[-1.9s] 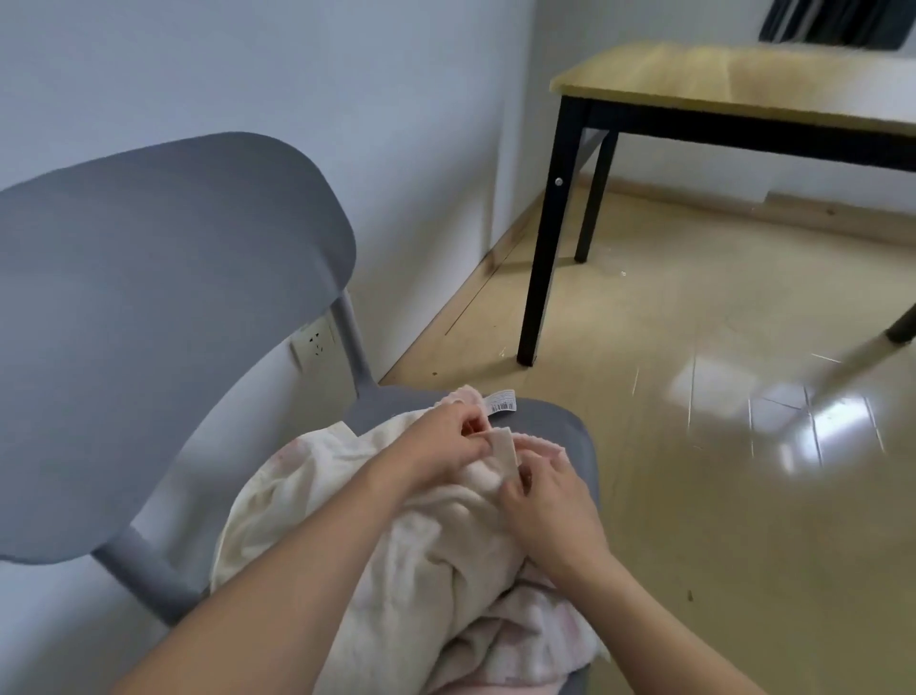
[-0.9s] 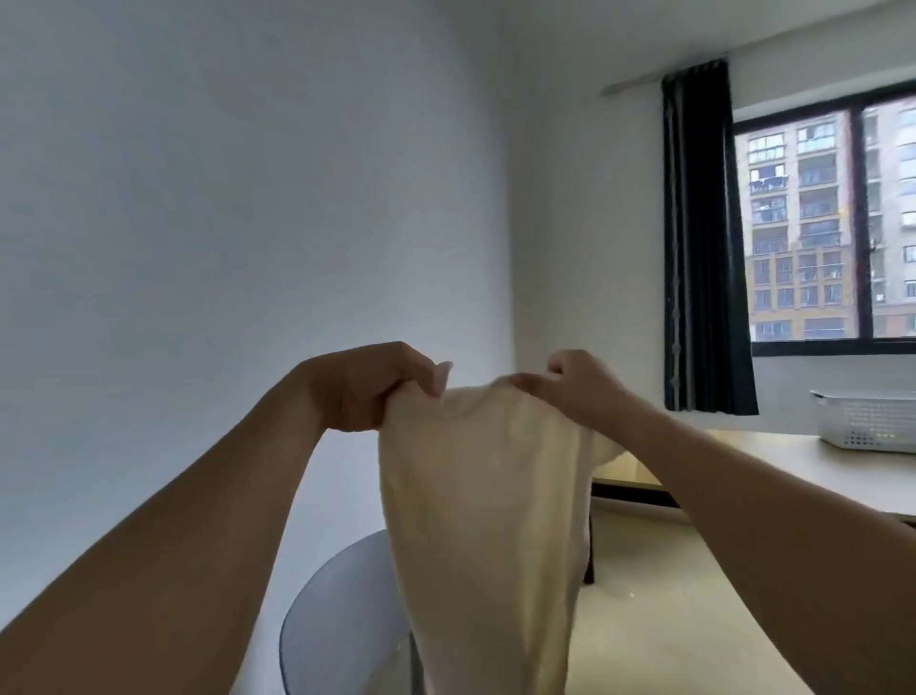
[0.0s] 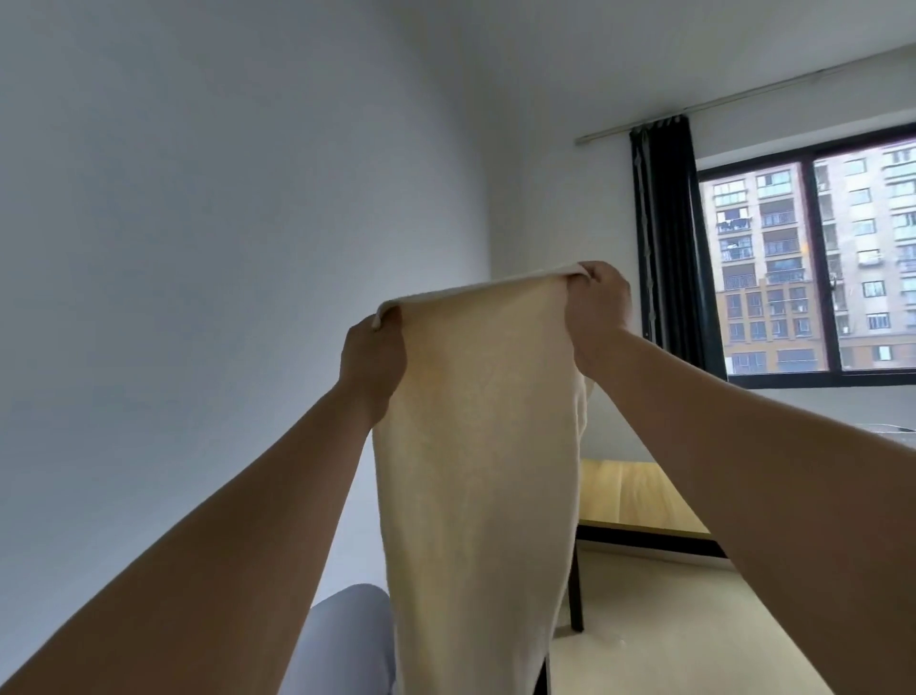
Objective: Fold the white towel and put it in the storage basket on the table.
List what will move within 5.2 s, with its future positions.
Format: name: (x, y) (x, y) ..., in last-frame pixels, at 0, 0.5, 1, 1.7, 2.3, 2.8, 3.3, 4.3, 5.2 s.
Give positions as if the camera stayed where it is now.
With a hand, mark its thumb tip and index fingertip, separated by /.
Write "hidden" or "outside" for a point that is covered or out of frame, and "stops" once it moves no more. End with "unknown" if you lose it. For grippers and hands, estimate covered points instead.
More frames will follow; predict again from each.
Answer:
white towel with red lettering: (479, 502) (513, 685) outside outside outside outside outside outside outside
left hand: (390, 320)/(409, 333) (389, 503)/(390, 519) outside outside outside outside outside outside outside
right hand: (581, 277)/(558, 268) (566, 490)/(592, 515) outside outside outside (657, 632)/(650, 620) (699, 630)/(682, 645) outside outside

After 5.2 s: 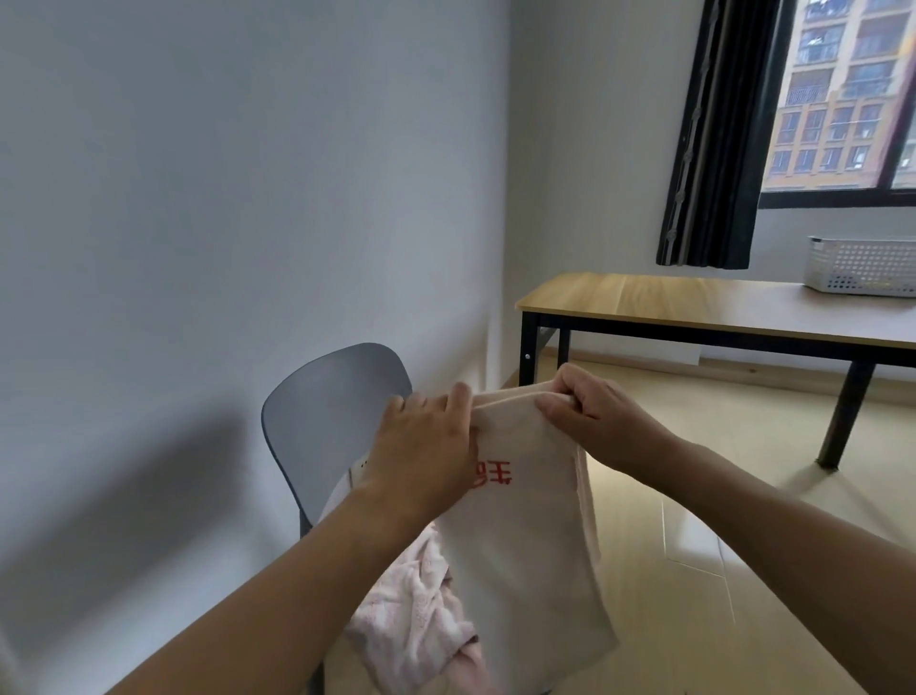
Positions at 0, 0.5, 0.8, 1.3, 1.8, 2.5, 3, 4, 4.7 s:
white towel with red lettering: (522, 537) (499, 548) (501, 484) (512, 597) (494, 578) (492, 588) (492, 609) (494, 511) (488, 591)
left hand: (471, 414)/(461, 408) (456, 430)/(440, 417) (445, 384)/(448, 391) (482, 631)/(477, 605) (474, 534)/(473, 542) (467, 546)/(467, 539) (468, 574)/(456, 579) (444, 530)/(457, 532) (457, 636)/(463, 619)
right hand: (533, 393)/(552, 412) (528, 439)/(524, 438) (524, 386)/(536, 392) (557, 601)/(555, 589) (521, 538)/(524, 534) (520, 542)/(516, 541) (515, 576)/(523, 576) (537, 521)/(532, 502) (520, 608)/(517, 593)

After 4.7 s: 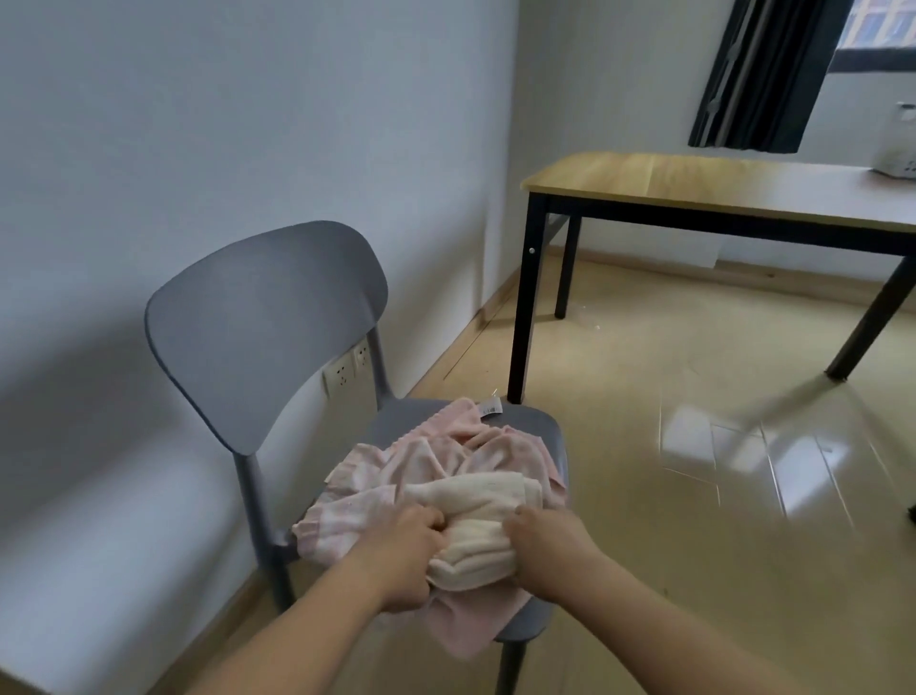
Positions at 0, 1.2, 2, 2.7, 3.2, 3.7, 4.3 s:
white towel with red lettering: (472, 527) (470, 499) (493, 453) (580, 202) outside outside outside
left hand: (434, 577)/(443, 554) (435, 483)/(415, 482) (465, 400)/(455, 432) (518, 181)/(523, 204) outside outside outside
right hand: (509, 550)/(507, 530) (499, 473)/(513, 465) (513, 389)/(519, 422) (612, 208)/(608, 228) outside outside outside

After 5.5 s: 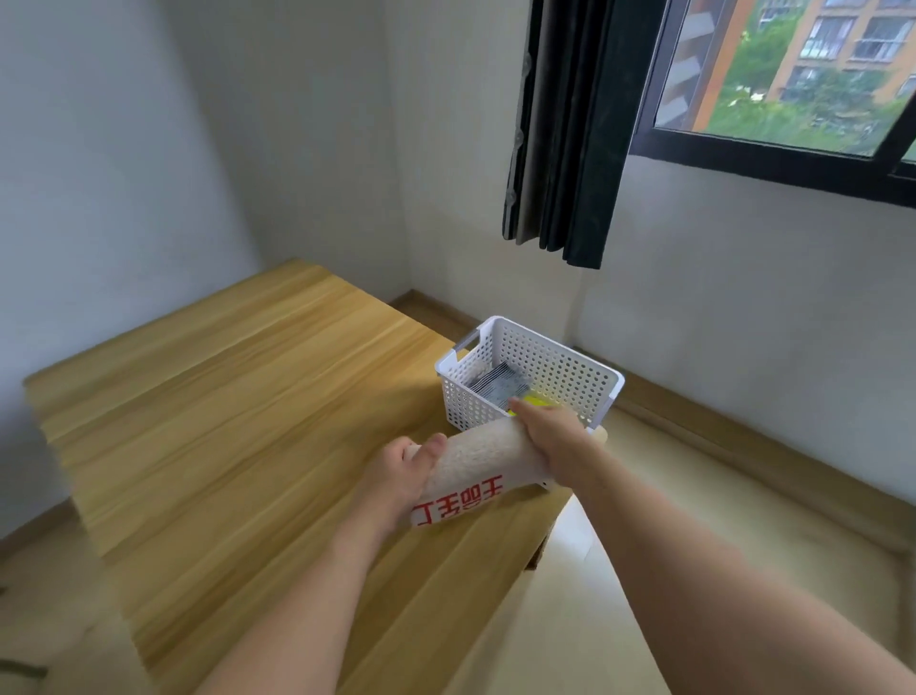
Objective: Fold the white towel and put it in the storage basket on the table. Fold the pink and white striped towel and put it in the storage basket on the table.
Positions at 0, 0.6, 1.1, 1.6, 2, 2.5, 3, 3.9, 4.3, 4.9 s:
white towel with red lettering: (479, 467) (539, 337) (538, 389) (532, 408) (531, 407) (530, 406) (530, 406) (530, 406) (530, 406) hidden
left hand: (452, 429)/(426, 467) (503, 330)/(498, 333) (512, 393)/(507, 394) (501, 412)/(498, 408) (499, 409)/(497, 406) (497, 373)/(500, 372) (441, 362)/(424, 356) outside outside outside
right hand: (505, 399)/(509, 424) (556, 320)/(547, 322) (543, 359)/(538, 365) (541, 383)/(541, 382) (540, 384)/(535, 379) (539, 355)/(522, 352) (491, 329)/(482, 307) (149, 455)/(158, 396) outside outside

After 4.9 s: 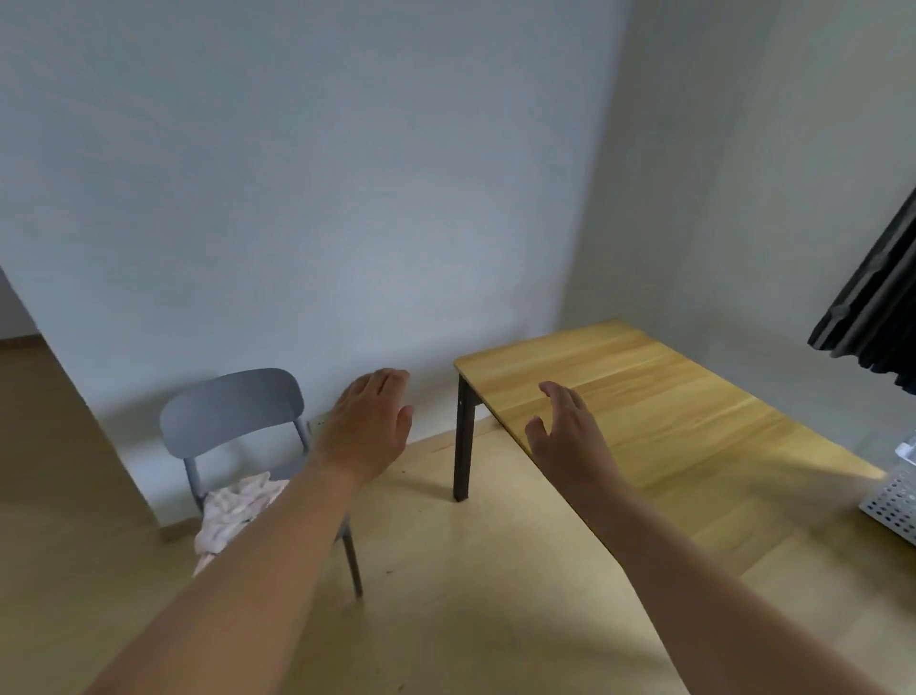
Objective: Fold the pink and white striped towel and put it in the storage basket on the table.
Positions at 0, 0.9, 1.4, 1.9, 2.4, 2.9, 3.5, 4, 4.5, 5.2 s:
pink and white striped towel: (233, 513) (233, 513) (233, 513) (233, 513) (218, 518) (160, 471) (77, 441) (19, 436) (27, 445) (51, 449)
left hand: (405, 406)/(402, 374) (200, 358)/(213, 344) (197, 359)/(211, 357) (219, 489)/(225, 485) (213, 491)/(218, 487) (167, 425)/(169, 426) (102, 348)/(108, 351) (66, 336)/(63, 351) (52, 353)/(59, 364) (70, 383)/(89, 380)
right hand: (536, 416)/(540, 381) (269, 365)/(286, 349) (236, 358)/(249, 353) (257, 461)/(266, 464) (245, 460)/(244, 462) (229, 416)/(229, 412) (127, 387)/(113, 372) (50, 379)/(83, 386) (87, 390)/(105, 399) (129, 435)/(148, 436)

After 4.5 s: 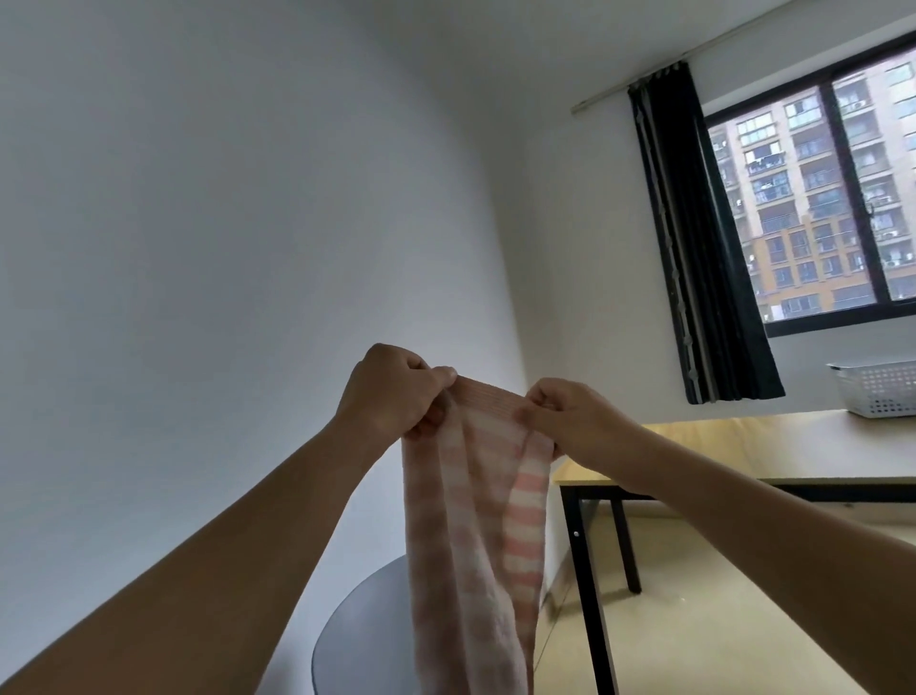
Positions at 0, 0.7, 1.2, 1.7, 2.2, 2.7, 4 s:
pink and white striped towel: (475, 552) (461, 593) (497, 600) (511, 614) (603, 630) (560, 566) outside
left hand: (451, 367)/(440, 399) (473, 419)/(484, 417) (423, 448)/(417, 456) (450, 459)/(418, 474) (513, 529)/(516, 534) (495, 470)/(508, 466) outside
right hand: (516, 410)/(531, 426) (537, 522)/(546, 524) (533, 510)/(548, 518) (559, 462)/(547, 445) (584, 476)/(580, 492) (589, 447)/(581, 454) outside

